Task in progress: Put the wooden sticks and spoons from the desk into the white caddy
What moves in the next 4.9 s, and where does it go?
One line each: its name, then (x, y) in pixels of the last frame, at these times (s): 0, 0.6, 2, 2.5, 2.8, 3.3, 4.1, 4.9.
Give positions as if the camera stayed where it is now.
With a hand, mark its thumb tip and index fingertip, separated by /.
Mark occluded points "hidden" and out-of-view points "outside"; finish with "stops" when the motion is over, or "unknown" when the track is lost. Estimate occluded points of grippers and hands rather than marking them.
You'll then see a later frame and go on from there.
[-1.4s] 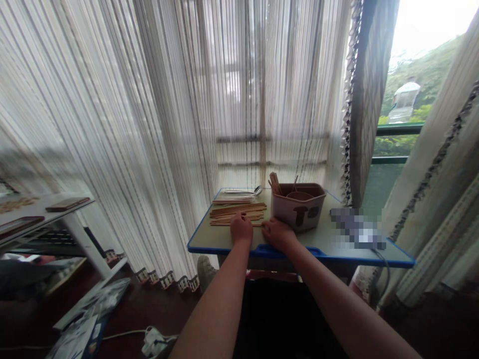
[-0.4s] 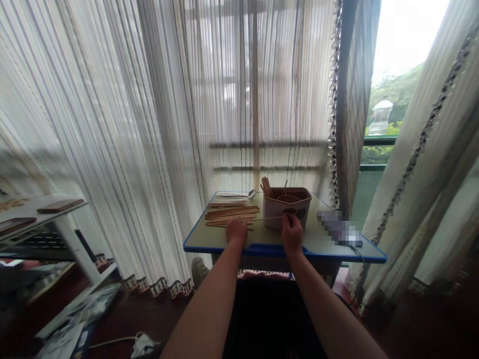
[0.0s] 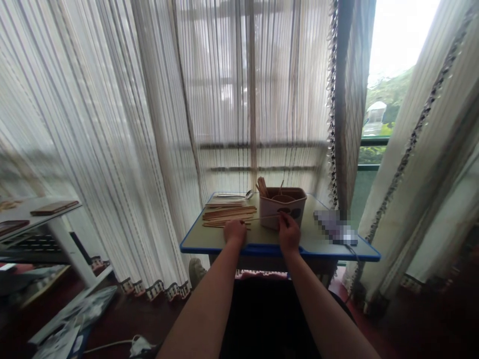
wooden stick: (260, 218) (293, 172) (266, 190) hidden hidden hidden hidden hidden
wooden stick: hidden hidden (226, 226) (230, 226) (235, 227) (242, 223) (263, 221) (279, 192)
right hand: (283, 216)/(281, 213) (320, 165)/(320, 160) (271, 187)/(265, 183) (253, 227)/(252, 225) (253, 226)/(254, 227) (260, 226)/(259, 228) (286, 220)/(285, 218) (286, 178)/(284, 173)

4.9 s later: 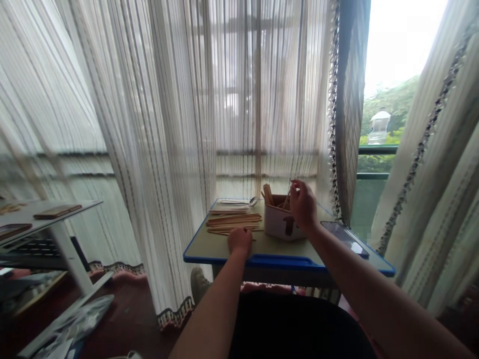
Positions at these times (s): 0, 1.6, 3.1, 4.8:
wooden stick: (287, 200) (278, 200) (278, 200) hidden
wooden stick: hidden (237, 235) (266, 229) hidden

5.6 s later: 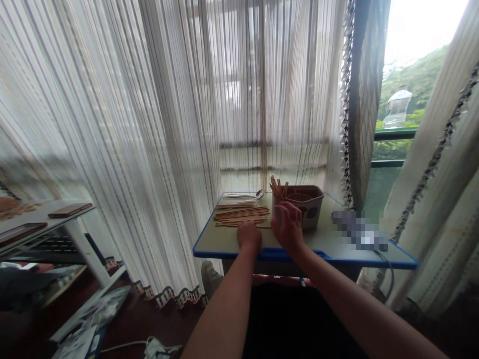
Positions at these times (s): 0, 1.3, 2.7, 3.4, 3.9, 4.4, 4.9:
wooden stick: (245, 226) (278, 222) (283, 190) hidden hidden hidden hidden
right hand: (275, 218)/(275, 207) (298, 218)/(300, 217) (283, 176)/(281, 176) (266, 190)/(275, 178) (269, 183)/(275, 185) (271, 177)/(273, 177) (267, 187)/(279, 180)

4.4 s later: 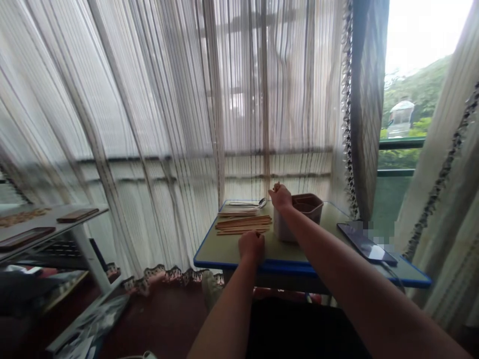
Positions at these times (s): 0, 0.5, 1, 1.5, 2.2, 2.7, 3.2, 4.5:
wooden stick: hidden hidden (245, 234) (257, 240) (274, 234) (273, 232) (276, 234) (285, 227)
right hand: (274, 186)/(276, 186) (270, 196)/(282, 189) (277, 242)/(277, 239) (278, 244)/(279, 242) (296, 230)/(292, 227) (292, 233)/(295, 221) (296, 232)/(297, 223) (309, 218)/(311, 210)

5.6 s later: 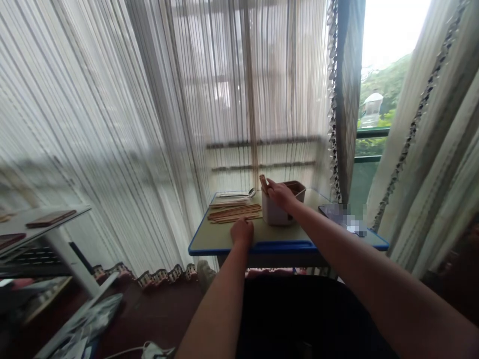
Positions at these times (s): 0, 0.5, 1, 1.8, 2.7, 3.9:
wooden stick: hidden hidden (240, 221) (244, 230) (257, 224) (270, 218)
right hand: (268, 187)/(267, 180) (264, 199)/(269, 187) (271, 202)/(271, 192) (264, 229)/(266, 223) (276, 218)/(273, 219) (290, 212)/(290, 211)

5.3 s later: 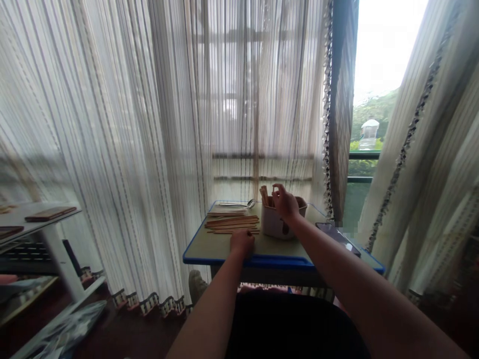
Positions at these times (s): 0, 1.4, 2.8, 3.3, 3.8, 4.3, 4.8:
wooden stick: (235, 232) (241, 236) (275, 196) (266, 201) hidden hidden hidden
wooden stick: hidden hidden (235, 235) (237, 235) (243, 231) (246, 233) (263, 235)
right hand: (274, 193)/(274, 188) (263, 235)/(262, 238) (280, 187)/(280, 180) (264, 202)/(269, 186) (269, 233)/(268, 221) (268, 237)/(264, 232) (287, 227)/(284, 226)

